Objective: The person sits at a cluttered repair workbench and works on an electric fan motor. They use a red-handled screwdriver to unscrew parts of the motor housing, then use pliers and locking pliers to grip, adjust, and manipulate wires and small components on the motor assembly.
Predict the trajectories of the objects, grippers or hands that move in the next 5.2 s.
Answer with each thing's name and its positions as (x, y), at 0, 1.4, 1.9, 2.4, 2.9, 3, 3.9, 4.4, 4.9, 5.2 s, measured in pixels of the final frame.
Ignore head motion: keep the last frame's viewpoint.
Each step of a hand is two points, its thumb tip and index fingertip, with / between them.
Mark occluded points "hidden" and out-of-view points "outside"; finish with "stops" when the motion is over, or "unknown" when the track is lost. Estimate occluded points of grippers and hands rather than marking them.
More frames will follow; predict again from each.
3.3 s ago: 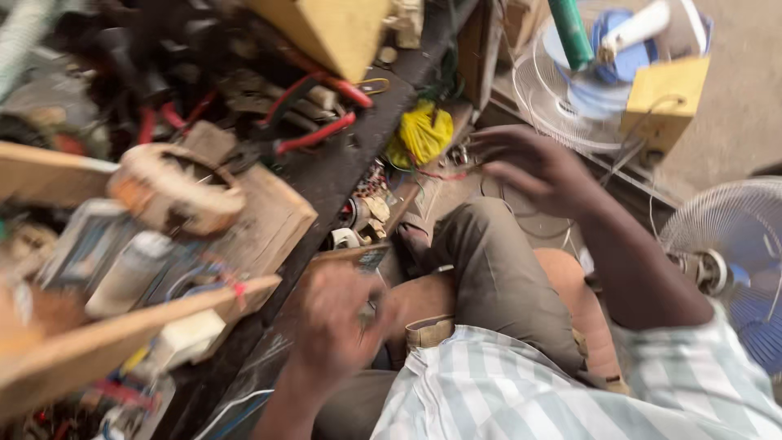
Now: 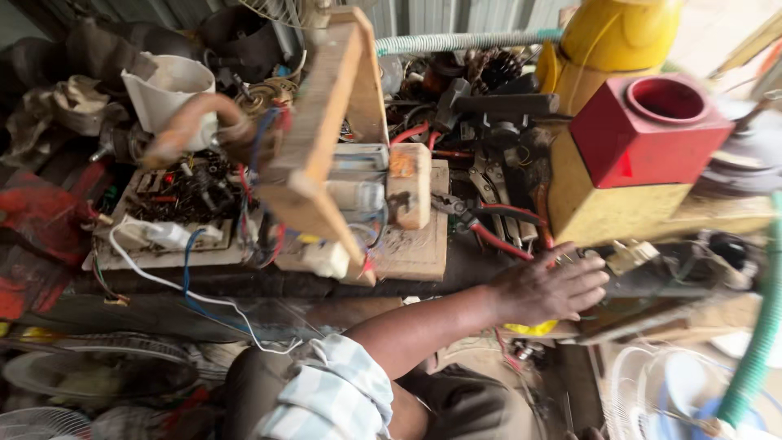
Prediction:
silver locking pliers: (495, 198) (495, 198) (495, 198) (495, 198) (495, 198) (487, 193) (535, 342) (478, 325) (451, 338) (450, 330)
red-handled pliers: (486, 220) (486, 220) (483, 231) (438, 142) (415, 130) stops
left hand: (583, 316)/(607, 286) (290, 392)/(296, 370) (312, 382)/(318, 355) (338, 328)/(346, 309) (345, 289)/(345, 274) (341, 286)/(340, 272) (403, 379)/(416, 363) (448, 291)/(476, 291) (422, 321)/(442, 315) (416, 316)/(440, 313)
right hand: (554, 436)/(561, 431) (487, 261)/(512, 234) (487, 251)/(499, 204) (448, 180)/(472, 158) (490, 221)/(498, 192) (478, 216)/(499, 187) (481, 410)/(477, 407) (451, 412)/(445, 403) (450, 435)/(439, 424) (451, 417)/(436, 417)

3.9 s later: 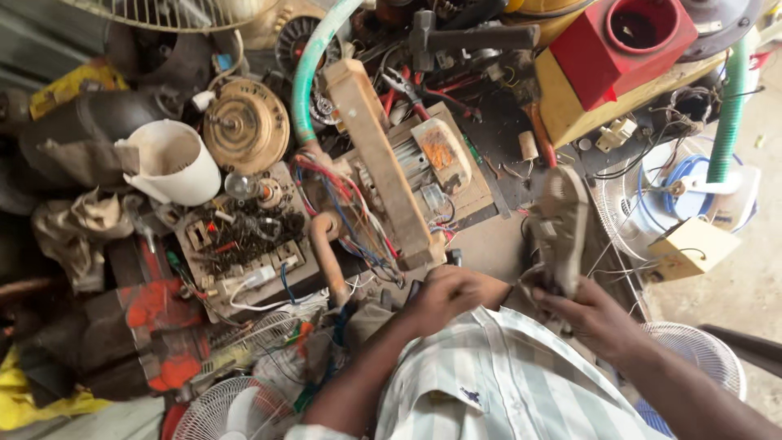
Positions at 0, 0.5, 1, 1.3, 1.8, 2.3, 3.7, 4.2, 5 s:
silver locking pliers: (560, 232) (519, 240) (498, 247) (497, 246) (497, 249) (505, 247) (513, 249) (514, 249) (520, 249)
left hand: (485, 296)/(484, 277) (497, 235)/(515, 225) (478, 250)/(490, 239) (474, 251)/(488, 241) (472, 252)/(494, 230) (474, 242)/(499, 229) (478, 247)/(510, 239) (479, 247)/(507, 235) (511, 267)/(493, 245)
right hand: (540, 294)/(533, 287) (523, 303)/(512, 293) (523, 311)/(509, 300) (524, 305)/(509, 301) (523, 305)/(513, 300) (532, 287)/(522, 285) (523, 283)/(529, 305) (522, 285)/(528, 310) (515, 286)/(530, 302)

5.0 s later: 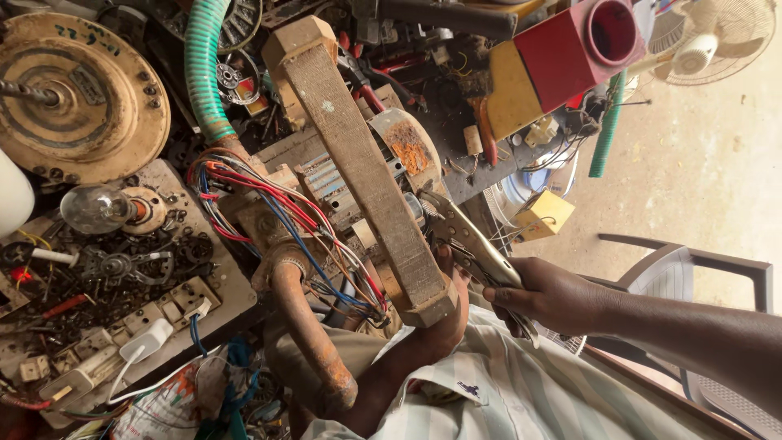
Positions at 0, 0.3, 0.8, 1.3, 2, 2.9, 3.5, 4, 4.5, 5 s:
silver locking pliers: (474, 249) (473, 245) (464, 240) (461, 239) (454, 234) (451, 265) (461, 265) (456, 269) (451, 269) (455, 251)
left hand: (462, 266)/(440, 245) (464, 269)/(448, 248) (437, 250)/(452, 230) (437, 247)/(455, 225) (453, 238)/(464, 214) (412, 247)/(434, 227) (432, 249)/(431, 225) (437, 251)/(435, 225) (443, 258)/(436, 231) (494, 265)/(452, 236)
right hand: (486, 294)/(497, 305) (483, 290)/(496, 299) (481, 286)/(481, 291) (482, 290)/(481, 279) (465, 306)/(490, 262) (500, 375)/(483, 289) (518, 374)/(502, 326) (509, 375)/(515, 334) (497, 368)/(493, 319) (501, 323)/(464, 271)

